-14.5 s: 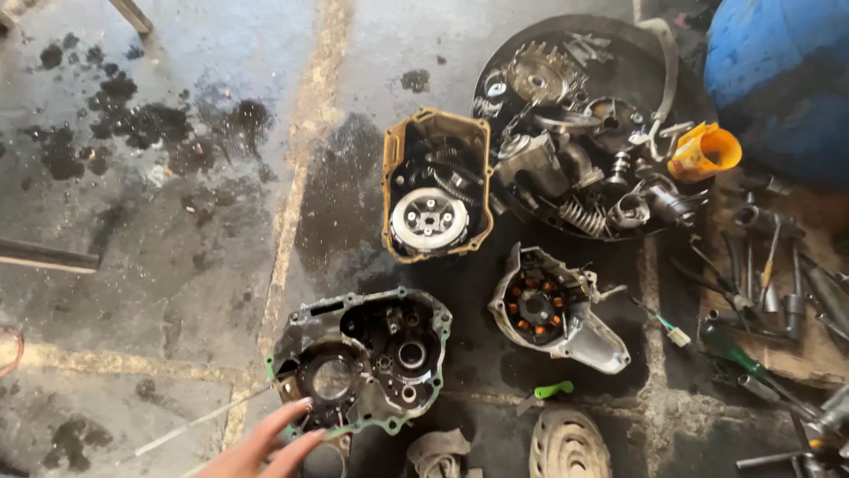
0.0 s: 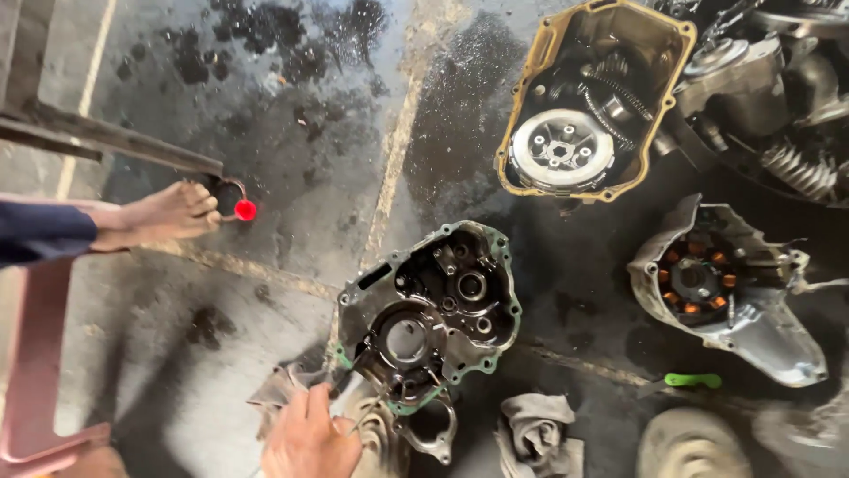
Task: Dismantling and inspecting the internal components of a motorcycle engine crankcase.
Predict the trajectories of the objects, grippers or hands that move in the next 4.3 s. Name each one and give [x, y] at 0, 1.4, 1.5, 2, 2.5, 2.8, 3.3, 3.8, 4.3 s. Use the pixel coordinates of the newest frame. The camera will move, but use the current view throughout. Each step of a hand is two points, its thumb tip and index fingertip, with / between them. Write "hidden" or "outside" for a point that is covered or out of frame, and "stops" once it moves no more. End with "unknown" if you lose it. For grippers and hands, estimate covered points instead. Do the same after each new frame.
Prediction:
large open-end wrench: hidden [570, 437] [584, 434] [585, 424] [554, 438] [555, 438] [581, 438] [575, 426] [549, 394]
crankcase half with green gasket: [428, 316] [448, 340] [447, 338] [449, 335] [451, 336] [446, 344] [448, 349] [449, 336] [453, 338]
left hand: [333, 422]/[324, 391] [354, 469]/[346, 413] [355, 470]/[347, 413] [353, 467]/[346, 419] [355, 469]/[348, 421] [353, 467]/[347, 419] [355, 475]/[343, 426] [359, 470]/[347, 422] [356, 464]/[346, 414]
right hand: [739, 454]/[734, 448] [588, 454]/[589, 453] [585, 457]/[580, 456] [579, 452]/[574, 445] [570, 458]/[568, 451] [579, 464]/[577, 454] [584, 466]/[579, 459] [580, 449]/[579, 444] [577, 424]/[575, 429]

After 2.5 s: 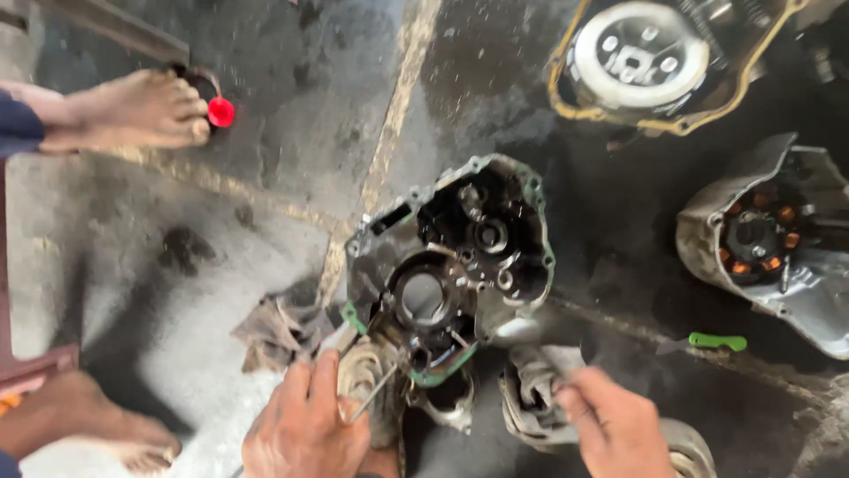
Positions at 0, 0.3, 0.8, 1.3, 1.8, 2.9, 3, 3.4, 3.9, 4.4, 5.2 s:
large open-end wrench: [554, 374] [553, 373] [583, 375] [577, 363] [555, 330] [614, 315] [614, 316] [638, 310] [629, 312] stops
left hand: [341, 405]/[331, 355] [339, 404]/[331, 353] [339, 410]/[326, 360] [344, 405]/[330, 356] [340, 399]/[329, 347] [497, 330]/[470, 332] [507, 335]/[482, 337] [514, 319]/[505, 302] [495, 318]/[496, 306] [505, 329]/[500, 287] [490, 329]/[474, 288]
right hand: [571, 395]/[569, 387] [578, 400]/[575, 390] [584, 402]/[578, 395] [582, 386]/[579, 380] [584, 362]/[580, 367] [615, 357]/[603, 354] [616, 357]/[603, 353] [633, 352]/[620, 347] stops

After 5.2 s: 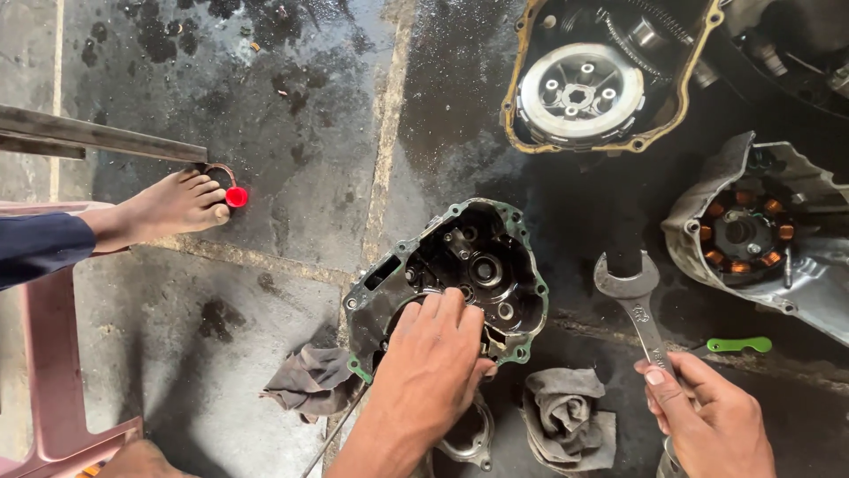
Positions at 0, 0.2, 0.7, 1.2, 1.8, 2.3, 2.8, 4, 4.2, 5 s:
large open-end wrench: [645, 329] [645, 328] [646, 329] [626, 335] [609, 369] [582, 387] [579, 393] [615, 391] [602, 391] [550, 395]
left hand: [492, 373]/[470, 335] [513, 406]/[493, 377] [521, 373]/[488, 362] [516, 367]/[496, 361] [533, 442]/[523, 433] [491, 393]/[493, 356] [493, 388]/[479, 356] [492, 388]/[472, 345] [492, 388]/[471, 345] [489, 382]/[468, 337]
right hand: [652, 373]/[641, 369] [651, 373]/[638, 371] [650, 374]/[639, 372] [635, 377]/[626, 377] [617, 408]/[614, 404] [601, 418]/[597, 409] [609, 428]/[609, 416] [609, 426]/[606, 419] [605, 426]/[603, 419] [589, 423]/[594, 409]

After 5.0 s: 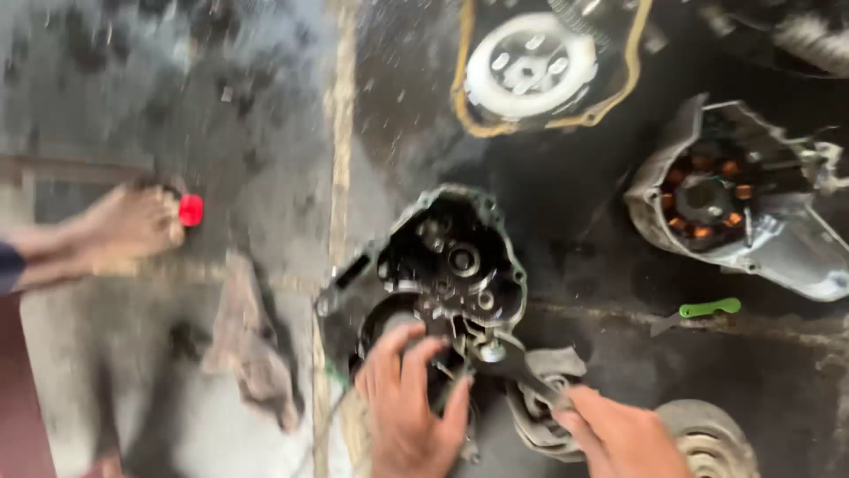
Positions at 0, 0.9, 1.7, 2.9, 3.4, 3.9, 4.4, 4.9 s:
large open-end wrench: [533, 385] [530, 382] [515, 408] [492, 425] [480, 411] [482, 401] [496, 427] [481, 411]
left hand: [465, 379]/[438, 336] [454, 406]/[441, 387] [444, 420]/[431, 398] [373, 401]/[324, 348] [363, 393]/[328, 351] [371, 399]/[337, 359] [400, 434]/[400, 408] [382, 439]/[404, 406]
right hand: [573, 410]/[578, 396] [572, 419]/[565, 402] [559, 432]/[566, 418] [534, 446]/[530, 430] [544, 428]/[531, 417] [541, 425]/[534, 407] [555, 442]/[536, 420] [555, 429]/[538, 414]

